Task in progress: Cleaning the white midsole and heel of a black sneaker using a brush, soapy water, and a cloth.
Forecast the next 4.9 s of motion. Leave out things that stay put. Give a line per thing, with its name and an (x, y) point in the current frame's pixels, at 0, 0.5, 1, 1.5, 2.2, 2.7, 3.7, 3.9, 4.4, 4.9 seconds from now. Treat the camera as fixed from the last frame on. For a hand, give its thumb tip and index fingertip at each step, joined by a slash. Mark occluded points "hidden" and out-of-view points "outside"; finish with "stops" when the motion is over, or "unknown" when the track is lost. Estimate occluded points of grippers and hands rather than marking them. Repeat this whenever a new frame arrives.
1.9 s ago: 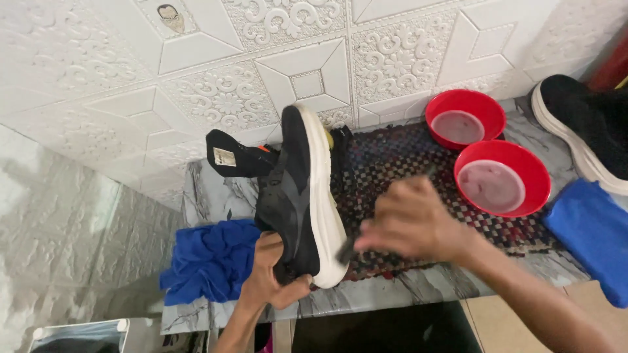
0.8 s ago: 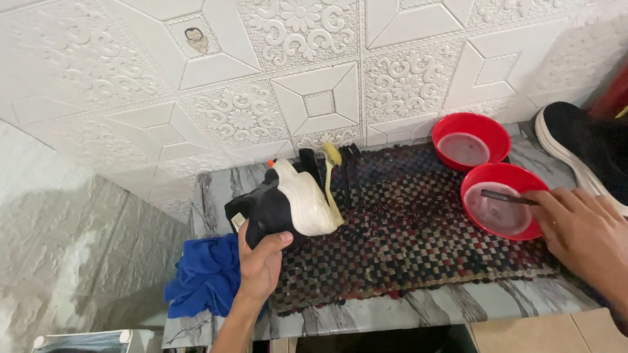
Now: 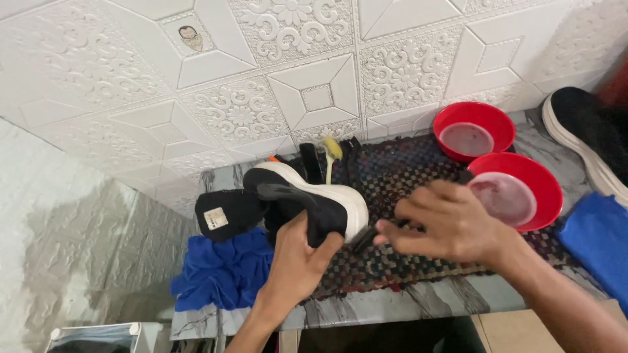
black sneaker with white sole: (304, 203) (300, 198) (299, 200) (293, 194) (265, 200) (267, 201) (296, 215) (299, 223) (308, 221) (298, 216)
long black cleaning brush: (407, 214) (383, 218) (412, 169) (386, 192) (375, 181) (393, 200) stops
blue microfiber cloth: (599, 240) (599, 240) (599, 240) (599, 240) (599, 240) (599, 240) (420, 235) (358, 205) (385, 216) (380, 214)
left hand: (334, 232)/(327, 234) (336, 229)/(329, 226) (331, 229)/(325, 226) (329, 237)/(325, 231) (306, 236)/(298, 233) (306, 234)/(286, 204) (329, 244)/(322, 226) (336, 250)/(334, 230) (341, 253)/(335, 235) (339, 261)/(334, 250)
right hand: (376, 226)/(393, 228) (370, 227)/(389, 231) (386, 197)/(396, 187) (371, 222)/(379, 213) (402, 206)/(383, 182) (563, 234)/(589, 210) (442, 235)/(451, 212) (347, 244)/(358, 193) (392, 196)/(394, 214) (383, 195)/(391, 222)

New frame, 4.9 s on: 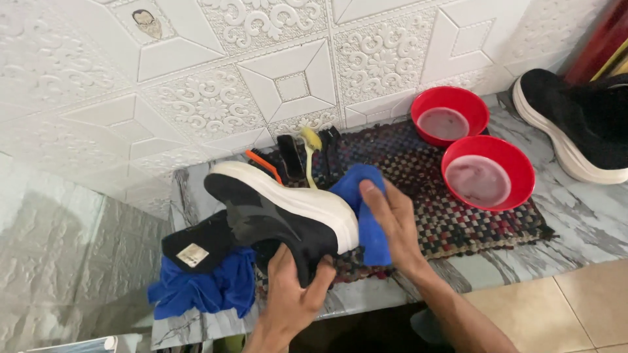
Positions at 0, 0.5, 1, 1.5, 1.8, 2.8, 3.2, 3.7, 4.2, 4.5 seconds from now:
black sneaker with white sole: (281, 214) (271, 206) (249, 221) (272, 198) (277, 209) (292, 259) (250, 213) (272, 209) (284, 222) (257, 192)
blue microfiber cloth: (365, 208) (354, 224) (302, 200) (338, 197) (345, 181) (291, 164) (306, 283) (355, 252) (357, 260) (531, 241)
left hand: (325, 257)/(320, 246) (318, 270)/(301, 273) (271, 229)/(269, 223) (281, 228)/(268, 188) (287, 234)/(283, 209) (267, 226)/(263, 229) (219, 209)/(219, 214) (220, 178)/(225, 176) (278, 220)/(269, 208) (255, 198)/(243, 189)
right hand: (367, 188)/(376, 214) (339, 196)/(364, 219) (309, 235)/(301, 202) (352, 192)/(346, 211) (357, 175)/(367, 197) (303, 204)/(286, 162) (336, 261)/(341, 275) (376, 223)/(347, 229) (377, 234)/(377, 262) (599, 247)/(582, 276)

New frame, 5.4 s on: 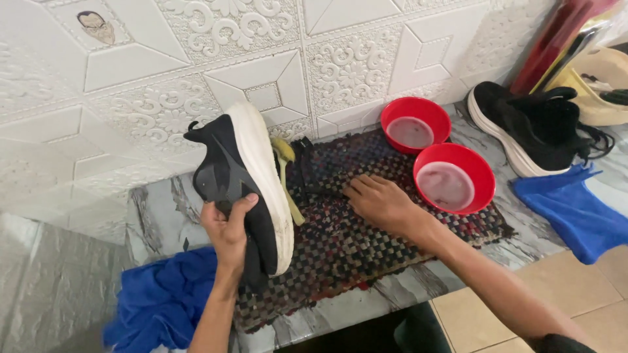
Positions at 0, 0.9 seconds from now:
black sneaker with white sole: (245, 188) (264, 192)
long black cleaning brush: (343, 194) (437, 128)
left hand: (253, 197)/(242, 192) (272, 198)/(265, 197)
right hand: (347, 199)/(350, 192) (454, 121)/(450, 120)

